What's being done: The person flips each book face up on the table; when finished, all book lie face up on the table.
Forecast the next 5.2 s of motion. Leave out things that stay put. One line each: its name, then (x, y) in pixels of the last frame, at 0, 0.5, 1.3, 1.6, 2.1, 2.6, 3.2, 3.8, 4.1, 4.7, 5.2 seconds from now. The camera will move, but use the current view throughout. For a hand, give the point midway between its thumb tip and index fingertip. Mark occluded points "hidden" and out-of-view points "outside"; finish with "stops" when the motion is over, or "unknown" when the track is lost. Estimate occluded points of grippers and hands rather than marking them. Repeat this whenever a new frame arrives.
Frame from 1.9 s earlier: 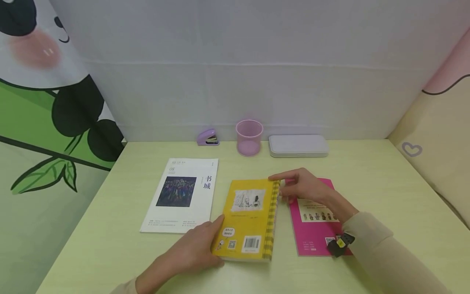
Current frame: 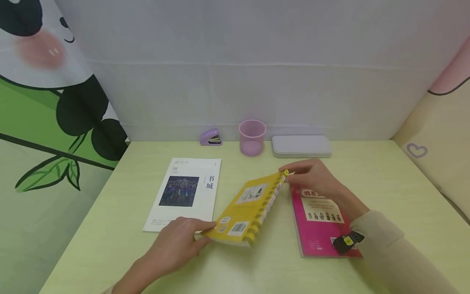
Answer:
yellow book: (248, 207) (247, 194) (244, 189) (244, 185) (240, 187) (238, 193) (236, 195) (234, 195) (236, 198) (236, 202) (236, 202)
left hand: (209, 232) (205, 223) (201, 206) (195, 194) (192, 194) (193, 198) (191, 200) (190, 202) (191, 208) (193, 213) (193, 213)
right hand: (276, 174) (278, 166) (278, 162) (278, 160) (274, 164) (270, 168) (268, 169) (265, 173) (264, 176) (264, 182) (263, 183)

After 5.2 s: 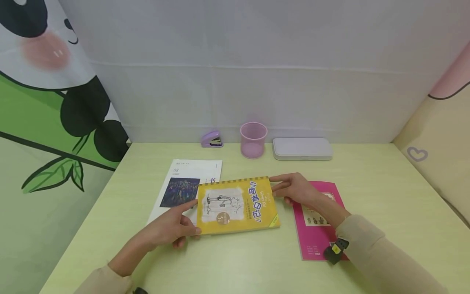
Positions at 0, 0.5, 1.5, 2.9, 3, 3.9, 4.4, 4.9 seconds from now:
left hand: (194, 215) (194, 216) (190, 191) (196, 190) (196, 191) (193, 197) (189, 201) (188, 203)
right hand: (264, 186) (264, 187) (271, 190) (269, 215) (269, 214) (273, 210) (275, 205) (275, 203)

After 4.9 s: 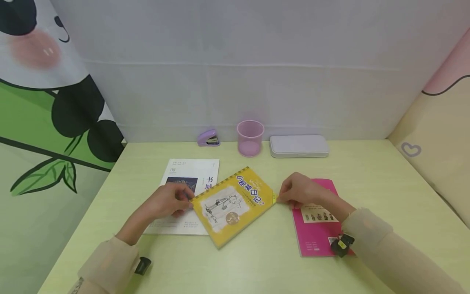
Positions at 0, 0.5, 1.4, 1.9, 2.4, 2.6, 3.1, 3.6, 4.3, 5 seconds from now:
yellow book: (234, 205) (234, 206) (235, 205) (237, 204) (238, 203) (238, 202) (240, 201) (243, 199) (246, 195) (248, 192)
left hand: (187, 203) (187, 206) (192, 211) (196, 210) (201, 213) (202, 213) (206, 213) (211, 211) (214, 208) (217, 205)
right hand: (272, 201) (272, 198) (269, 188) (265, 186) (262, 188) (261, 188) (261, 185) (261, 182) stops

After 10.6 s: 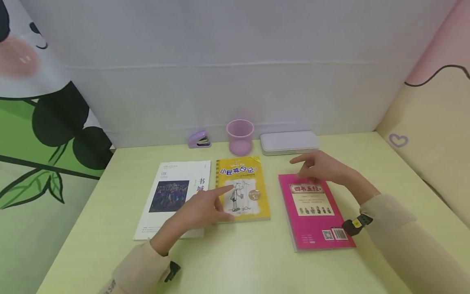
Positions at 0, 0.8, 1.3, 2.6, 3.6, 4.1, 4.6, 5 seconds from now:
pink book: (314, 209) (314, 209) (314, 209) (307, 214) (306, 214) (308, 215) (310, 219) (311, 220)
left hand: (228, 202) (257, 219) (269, 229) (274, 228) (273, 229) (274, 232) stops
right hand: (287, 169) (312, 178) (313, 180) (319, 189) (322, 186) (328, 182) (330, 187) (331, 187)

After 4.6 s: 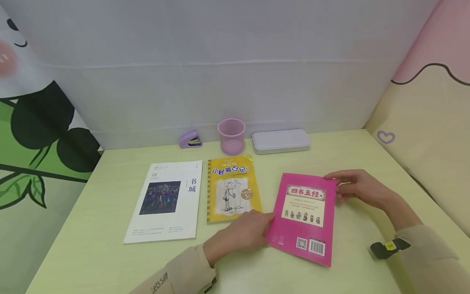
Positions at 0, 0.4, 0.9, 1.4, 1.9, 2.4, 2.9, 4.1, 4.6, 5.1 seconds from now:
pink book: (303, 216) (304, 218) (304, 213) (303, 210) (303, 203) (304, 197) (302, 194) (294, 183) (292, 178) (285, 183)
left hand: (266, 231) (268, 232) (269, 234) (269, 233) (270, 230) (266, 228) (262, 224) (250, 183) (247, 179) (244, 183)
right hand: (322, 184) (323, 184) (325, 182) (323, 179) (326, 175) (326, 169) (325, 164) (322, 159) (317, 156) (310, 164)

